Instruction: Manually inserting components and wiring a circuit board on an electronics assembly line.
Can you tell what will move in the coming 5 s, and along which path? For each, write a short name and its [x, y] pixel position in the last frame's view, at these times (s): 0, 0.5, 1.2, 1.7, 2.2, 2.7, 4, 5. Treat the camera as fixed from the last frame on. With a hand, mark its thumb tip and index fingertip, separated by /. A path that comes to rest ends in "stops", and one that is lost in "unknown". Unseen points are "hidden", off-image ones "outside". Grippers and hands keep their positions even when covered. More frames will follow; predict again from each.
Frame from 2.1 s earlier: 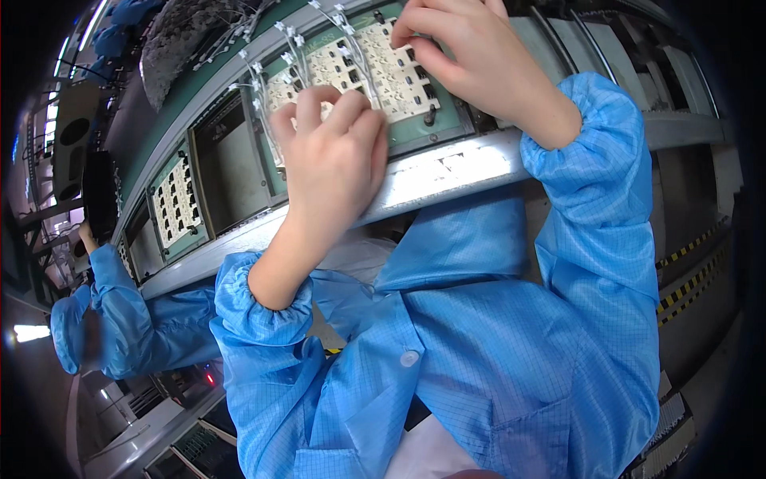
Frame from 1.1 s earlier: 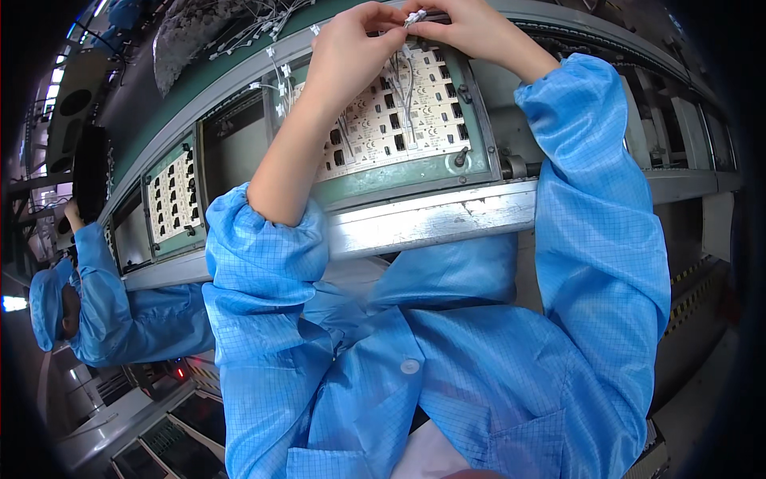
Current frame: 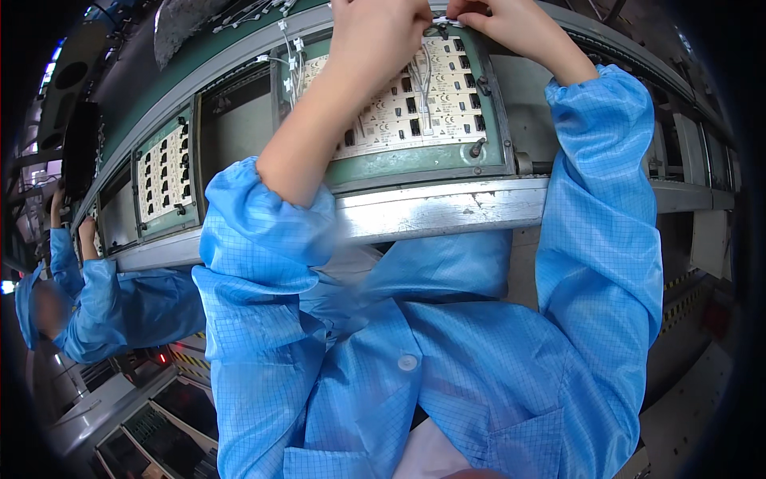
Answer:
left hand: [425, 22]/[431, 18] [397, 39]/[408, 23] [366, 30]/[367, 16] [383, 44]/[387, 39] [254, 32]/[243, 40] [296, 23]/[304, 10] [299, 31]/[294, 19] [303, 33]/[308, 17]
right hand: [465, 20]/[454, 11] [471, 19]/[459, 17] [466, 9]/[450, 9] [463, 8]/[449, 7] [454, 7]/[437, 7] [384, 13]/[367, 14] [383, 20]/[386, 19] [392, 38]/[383, 32]

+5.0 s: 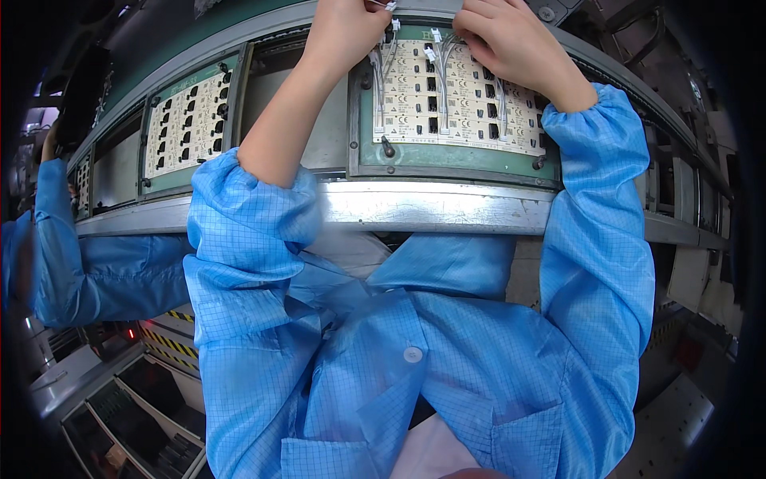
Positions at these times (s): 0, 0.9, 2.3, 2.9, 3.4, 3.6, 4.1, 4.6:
left hand: [382, 13]/[390, 1] [386, 11]/[395, 3] [385, 20]/[393, 1] [380, 19]/[394, 0] [381, 14]/[399, 3] [391, 16]/[408, 8] [385, 27]/[394, 25] [362, 6]/[375, 1]
right hand: [473, 44]/[467, 36] [457, 18]/[446, 13] [432, 32]/[422, 24] [426, 34]/[418, 26] [434, 43]/[430, 38] [433, 40]/[429, 37] [437, 36]/[429, 33] [479, 5]/outside

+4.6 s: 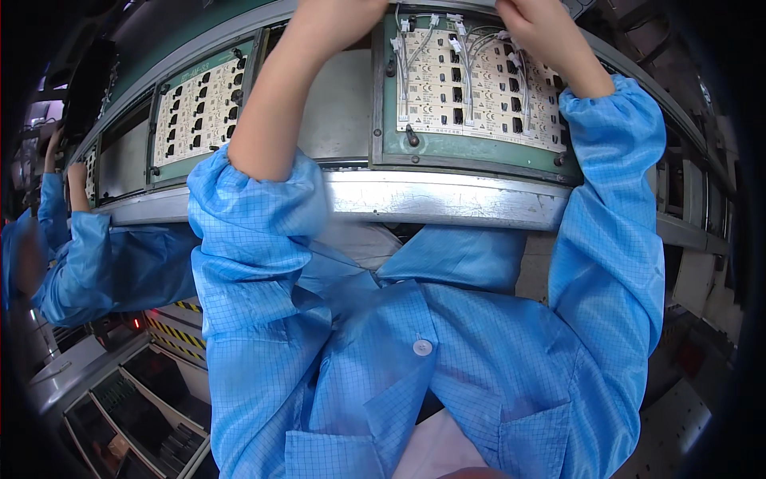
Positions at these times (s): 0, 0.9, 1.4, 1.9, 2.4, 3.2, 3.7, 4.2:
green carrier with wired circuit board: [476, 86] [476, 86] [476, 86] [476, 86] [491, 90] [535, 89] [657, 134] [686, 161]
green carrier with cream circuit board: [197, 114] [197, 114] [197, 114] [197, 114] [197, 114] [179, 113] [164, 114] [152, 128]
left hand: outside [407, 1]/outside [387, 4]/[405, 0] outside outside [135, 134]/[136, 134] [122, 144]/[124, 144] [115, 149]/[118, 151]
right hand: outside [456, 9]/outside [455, 23]/[425, 18] [470, 11]/outside [359, 126]/[377, 117] [500, 105]/[512, 50] [636, 151]/[663, 140] [667, 179]/[689, 187]

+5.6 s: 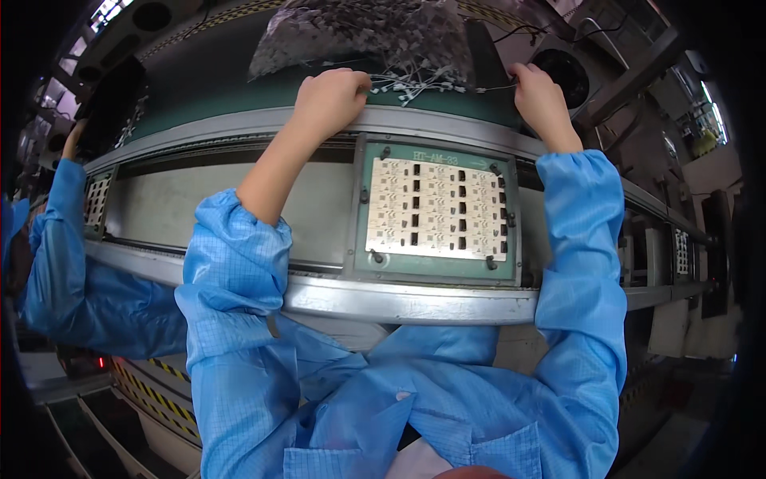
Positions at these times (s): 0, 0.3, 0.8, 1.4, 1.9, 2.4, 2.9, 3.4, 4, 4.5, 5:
gray wire with white connectors: [494, 87] [500, 87] [511, 77] [453, 96] [431, 134] [428, 136] hidden hidden [429, 137] stops
left hand: [359, 94]/[364, 88] [403, 99]/[406, 89] [399, 103]/[406, 95] [399, 97]/[405, 89] [413, 67]/[412, 63] [373, 9]/[373, 6] [369, 149]/[368, 143] [369, 161]/[369, 157] [372, 162]/[372, 159] [368, 163]/[368, 159] [366, 160]/[365, 156]
right hand: [515, 82]/[507, 69] [528, 73]/[525, 66] [532, 72]/[531, 66] [469, 127]/[462, 109] [436, 165]/[435, 158] [443, 175]/[431, 168] [399, 149]/[388, 138] [398, 151]/[387, 143] [414, 101]/[411, 98] [414, 93]/[414, 87] [528, 70]/[528, 54]

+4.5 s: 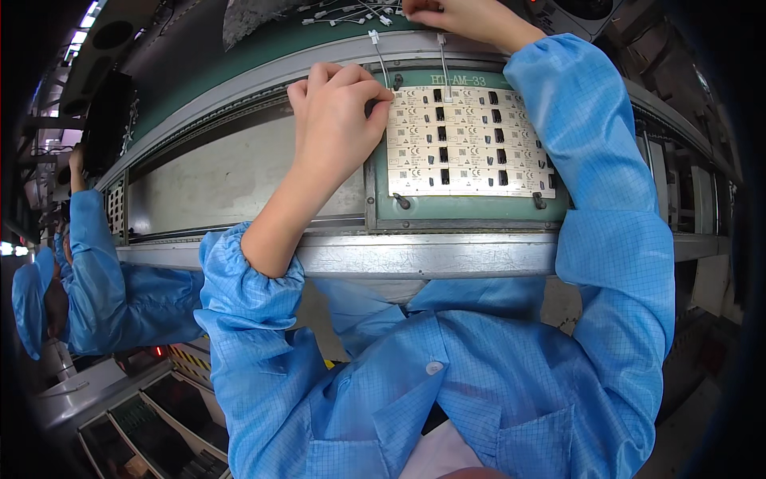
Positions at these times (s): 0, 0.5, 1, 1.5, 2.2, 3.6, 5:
gray wire with white connectors: hidden [541, 18] [572, 37] [495, 65] [499, 61] hidden [501, 69]
left hand: [383, 104]/[381, 100] [379, 102]/[378, 97] [378, 100]/[377, 90] [325, 26]/[329, 19] outside [385, 115]/[381, 111] [379, 111]/[384, 105]
right hand: [418, 19]/[417, 13] outside [586, 41]/[584, 35] [529, 94]/[523, 86] [513, 97]/[510, 89] outside outside

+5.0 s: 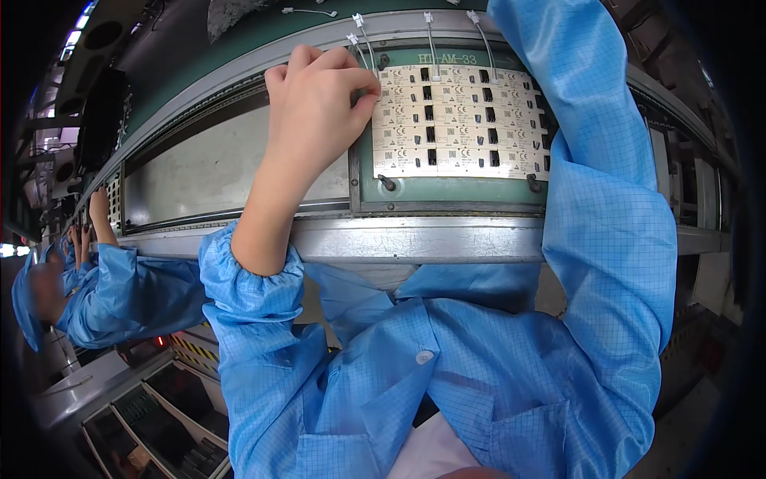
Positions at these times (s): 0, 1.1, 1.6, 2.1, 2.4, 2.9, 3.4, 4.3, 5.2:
gray wire with white connectors: [361, 57] [365, 66] [368, 69] [365, 72] [363, 74] [358, 80] [358, 80] hidden hidden
gray wire with white connectors: hidden hidden hidden [506, 51] [492, 108] [350, 16] [448, 44] [428, 53] [429, 55]
gray wire with white connectors: hidden hidden hidden [511, 56] [497, 111] outside [545, 32] hidden hidden
left hand: [359, 98]/[364, 91] [368, 110]/[372, 108] [374, 119]/[375, 110] [391, 95]/[390, 68] [454, 75]/[464, 41] [315, 18]/outside [455, 77]/[461, 70] [426, 90]/[424, 86] [415, 100]/[418, 94]
right hand: outside outside outside [489, 14]/[465, 5] [476, 62]/[451, 36] [578, 15]/[563, 0] [586, 50]/[581, 34] [541, 52]/[541, 48] [537, 55]/[540, 50]

